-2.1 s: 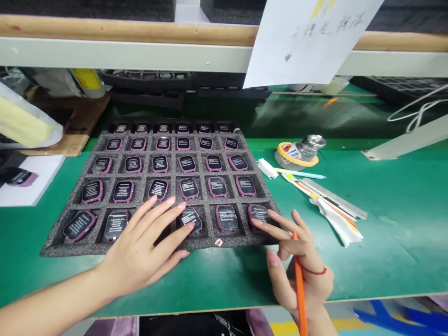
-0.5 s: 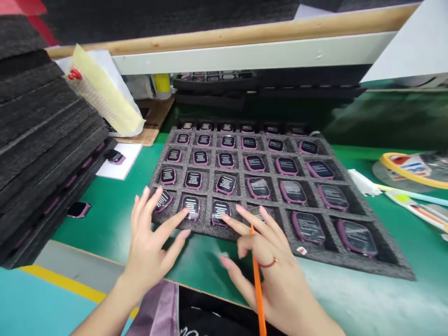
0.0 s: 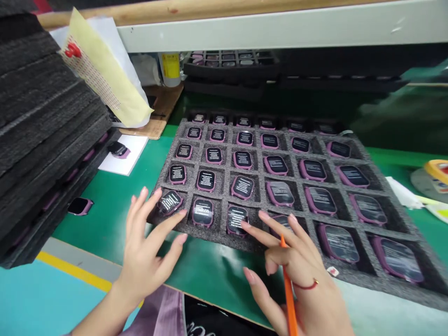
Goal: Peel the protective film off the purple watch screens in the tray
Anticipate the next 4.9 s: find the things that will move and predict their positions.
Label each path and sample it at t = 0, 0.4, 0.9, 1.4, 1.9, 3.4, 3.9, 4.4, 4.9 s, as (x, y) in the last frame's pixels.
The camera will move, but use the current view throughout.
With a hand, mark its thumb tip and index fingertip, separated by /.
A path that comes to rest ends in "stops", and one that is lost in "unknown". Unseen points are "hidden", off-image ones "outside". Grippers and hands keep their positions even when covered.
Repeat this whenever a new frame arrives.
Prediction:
orange plastic pry stick: (289, 294) (314, 292) (310, 274) (276, 247) (236, 239) hidden hidden (378, 266) (365, 243)
left hand: (176, 229)/(184, 215) (155, 220)/(159, 205) (175, 233)/(163, 199) (169, 225)/(171, 207) (170, 225)/(165, 200) (170, 224)/(161, 193) (184, 203)/(175, 173) (181, 202)/(174, 172) (191, 198)/(189, 165)
right hand: (250, 262)/(267, 278) (264, 266)/(287, 285) (265, 243)/(285, 256) (239, 224)/(259, 227) (203, 223)/(218, 220) unknown

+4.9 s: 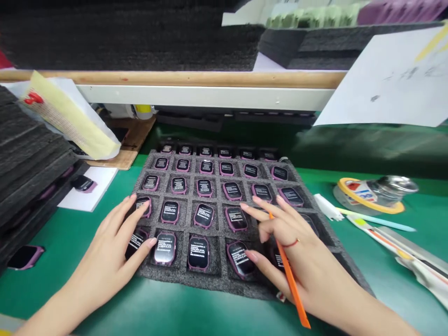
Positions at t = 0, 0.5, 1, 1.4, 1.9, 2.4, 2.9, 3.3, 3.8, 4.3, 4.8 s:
dark grey foam tray: (218, 197) (218, 197) (218, 197) (218, 197) (218, 200) (219, 229) (220, 233) stops
orange plastic pry stick: (288, 271) (236, 225) (237, 223) (238, 224) (325, 221) (366, 289) (259, 258) (245, 239) (279, 227) (274, 227) (215, 209)
left hand: (152, 237)/(149, 202) (184, 213)/(179, 184) (176, 210)/(170, 181) (155, 205)/(149, 183) (143, 198)/(137, 177) (122, 246)/(123, 211) (172, 227)/(171, 196) (174, 220)/(171, 191) (152, 206)/(154, 191) (144, 212)/(148, 195) (144, 210)/(148, 187)
right hand: (248, 244)/(262, 246) (214, 213)/(224, 214) (215, 211)/(222, 211) (213, 211)/(222, 212) (289, 202)/(304, 205) (323, 257)/(331, 255) (231, 239)/(241, 238) (217, 225)/(226, 225) (242, 208)/(255, 212) (246, 213)/(256, 215) (200, 202)/(205, 201)

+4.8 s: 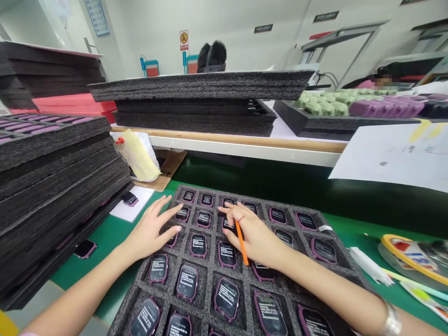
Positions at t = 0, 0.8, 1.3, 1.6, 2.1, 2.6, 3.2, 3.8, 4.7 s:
orange plastic pry stick: (240, 238) (250, 230) (249, 228) (250, 229) (342, 256) (366, 217) (354, 205) (347, 208) (322, 199)
left hand: (179, 226)/(182, 208) (191, 208)/(187, 193) (214, 218)/(211, 199) (213, 217)/(209, 198) (209, 216)/(205, 196) (302, 239)/(301, 218) (316, 229)/(318, 220) (312, 228)/(309, 202) (285, 221)/(283, 214)
right hand: (226, 229)/(231, 229) (235, 219)/(241, 221) (238, 220)/(244, 219) (238, 219)/(247, 221) (307, 230)/(311, 235) (329, 197)/(322, 199) (330, 193)/(321, 196) (316, 199)/(313, 202) (297, 191)/(290, 194)

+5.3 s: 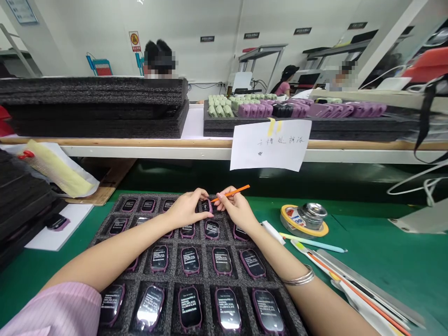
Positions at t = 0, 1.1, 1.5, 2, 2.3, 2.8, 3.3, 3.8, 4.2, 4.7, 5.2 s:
orange plastic pry stick: (231, 193) (246, 211) (238, 214) (237, 214) (278, 209) (281, 211) (267, 209) (262, 211) (261, 205) (210, 191) (209, 194)
purple smartwatch: hidden (204, 228) (207, 226) (208, 226) hidden hidden hidden hidden (215, 230) stops
left hand: (213, 216)/(208, 198) (214, 238)/(216, 229) (214, 238)/(212, 219) (215, 239)/(212, 221) (233, 235)/(234, 225) (244, 241)/(245, 231) (239, 237)/(240, 224) (238, 237)/(237, 217) (196, 209)/(196, 207) (190, 214)/(190, 208) (191, 215)/(187, 200)
right hand: (215, 192)/(214, 195) (226, 204)/(225, 208) (219, 211)/(221, 219) (218, 213)/(221, 219) (257, 198)/(250, 201) (262, 201)/(253, 205) (249, 204)/(244, 211) (242, 207)/(241, 214) (241, 198)/(240, 206) (194, 190)/(194, 193) (194, 193)/(195, 195)

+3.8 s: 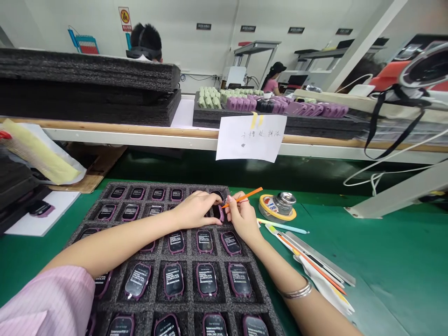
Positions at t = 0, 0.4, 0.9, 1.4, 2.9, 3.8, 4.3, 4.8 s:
orange plastic pry stick: (242, 198) (241, 192) (197, 181) (196, 183) (196, 199) (197, 225) (237, 211) (240, 228)
purple smartwatch: (176, 242) (176, 242) (176, 242) (176, 242) (173, 245) (165, 244) (176, 248) hidden
left hand: (220, 221)/(220, 203) (184, 197)/(183, 196) (177, 201)/(177, 196) (178, 203)/(175, 189) (184, 239)/(181, 231) (175, 257)/(170, 235) (196, 258)/(195, 237) (206, 256)/(206, 242)
right hand: (225, 194)/(224, 201) (224, 187)/(223, 194) (182, 179)/(182, 182) (182, 182)/(183, 184) (180, 199)/(181, 202) (179, 228)/(185, 232) (215, 208)/(218, 212) (221, 223)/(222, 226)

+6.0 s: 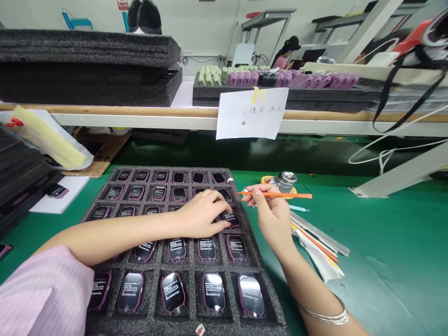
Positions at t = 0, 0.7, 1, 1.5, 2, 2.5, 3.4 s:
orange plastic pry stick: (275, 194) (260, 199) (258, 204) (257, 205) (259, 197) (280, 203) (256, 214)
purple smartwatch: (230, 218) (229, 217) (224, 217) (225, 217) (224, 206) stops
purple smartwatch: (237, 247) (237, 247) (237, 247) (237, 247) (237, 247) (230, 235) (222, 230)
left hand: (230, 229)/(230, 214) (234, 231)/(229, 221) (234, 234)/(229, 204) (231, 232)/(230, 207) (227, 222)/(231, 200) (242, 255)/(234, 237) (224, 240)/(223, 221)
right hand: (249, 187)/(243, 194) (248, 194)/(240, 202) (242, 200)/(236, 208) (237, 201)/(237, 212) (243, 188)/(235, 191) (263, 194)/(253, 202) (240, 210)/(236, 219)

